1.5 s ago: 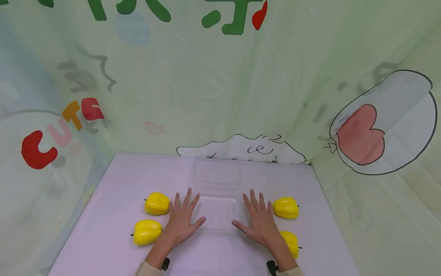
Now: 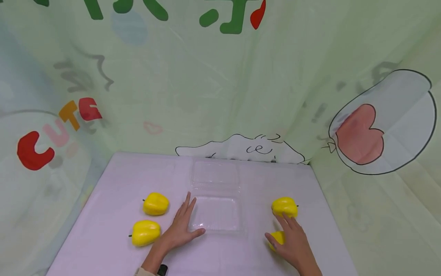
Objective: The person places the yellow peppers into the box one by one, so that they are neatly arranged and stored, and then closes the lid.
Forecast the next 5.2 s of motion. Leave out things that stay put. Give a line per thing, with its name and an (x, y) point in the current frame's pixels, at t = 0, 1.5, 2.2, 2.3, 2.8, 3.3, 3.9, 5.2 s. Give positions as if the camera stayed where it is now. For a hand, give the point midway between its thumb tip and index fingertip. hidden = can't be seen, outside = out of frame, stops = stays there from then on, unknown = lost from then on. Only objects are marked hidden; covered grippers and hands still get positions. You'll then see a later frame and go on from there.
yellow bell pepper: (281, 242) (281, 243) (280, 243) (280, 243) (277, 241) (273, 233) (267, 222) (241, 213)
right hand: (280, 224) (285, 234) (285, 235) (285, 235) (282, 232) (279, 225) (271, 214) (245, 208)

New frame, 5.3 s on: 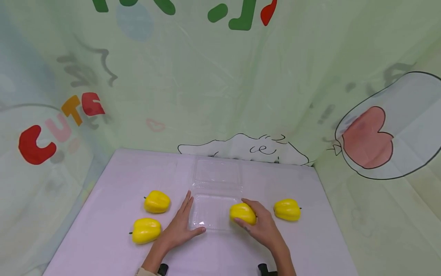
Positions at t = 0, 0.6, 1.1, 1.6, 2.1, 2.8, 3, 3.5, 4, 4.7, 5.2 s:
yellow bell pepper: (243, 214) (233, 213) (230, 214) (229, 219) stops
right hand: (247, 209) (238, 209) (234, 210) (232, 214) (232, 214) (251, 206) (265, 203) (291, 203) (296, 205) stops

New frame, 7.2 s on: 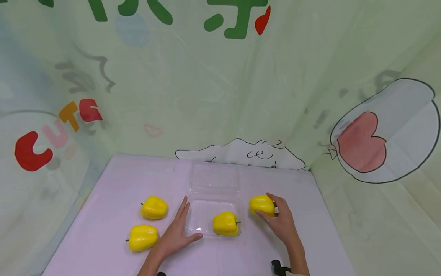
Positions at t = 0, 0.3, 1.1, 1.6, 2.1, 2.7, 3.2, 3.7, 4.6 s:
yellow bell pepper: (262, 206) (255, 205) (236, 201) (229, 200) (228, 201) stops
right hand: (271, 202) (264, 201) (245, 197) (239, 196) stops

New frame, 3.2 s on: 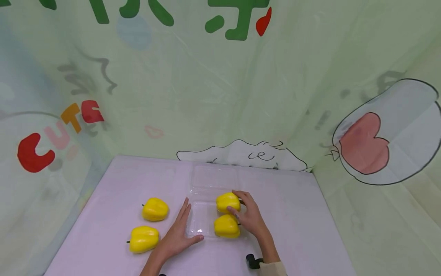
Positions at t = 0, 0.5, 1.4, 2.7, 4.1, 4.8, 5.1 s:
right hand: (239, 199) (239, 202) (239, 201) (238, 202) (240, 201) (244, 213) (242, 221)

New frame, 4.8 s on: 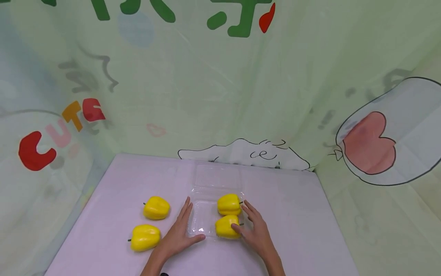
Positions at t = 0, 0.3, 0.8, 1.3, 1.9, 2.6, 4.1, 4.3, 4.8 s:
right hand: (245, 213) (244, 221) (243, 224) stops

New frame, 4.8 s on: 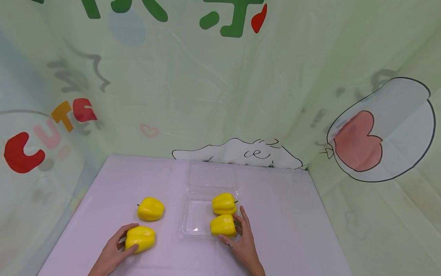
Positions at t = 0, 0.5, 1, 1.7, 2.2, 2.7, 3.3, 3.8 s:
yellow bell pepper: (141, 238) (141, 239) (144, 234) (170, 226) (186, 224) (193, 222) (196, 221) (197, 222)
left hand: (153, 232) (152, 232) (155, 226) (179, 219) (195, 219) (203, 218) (205, 217) (207, 218)

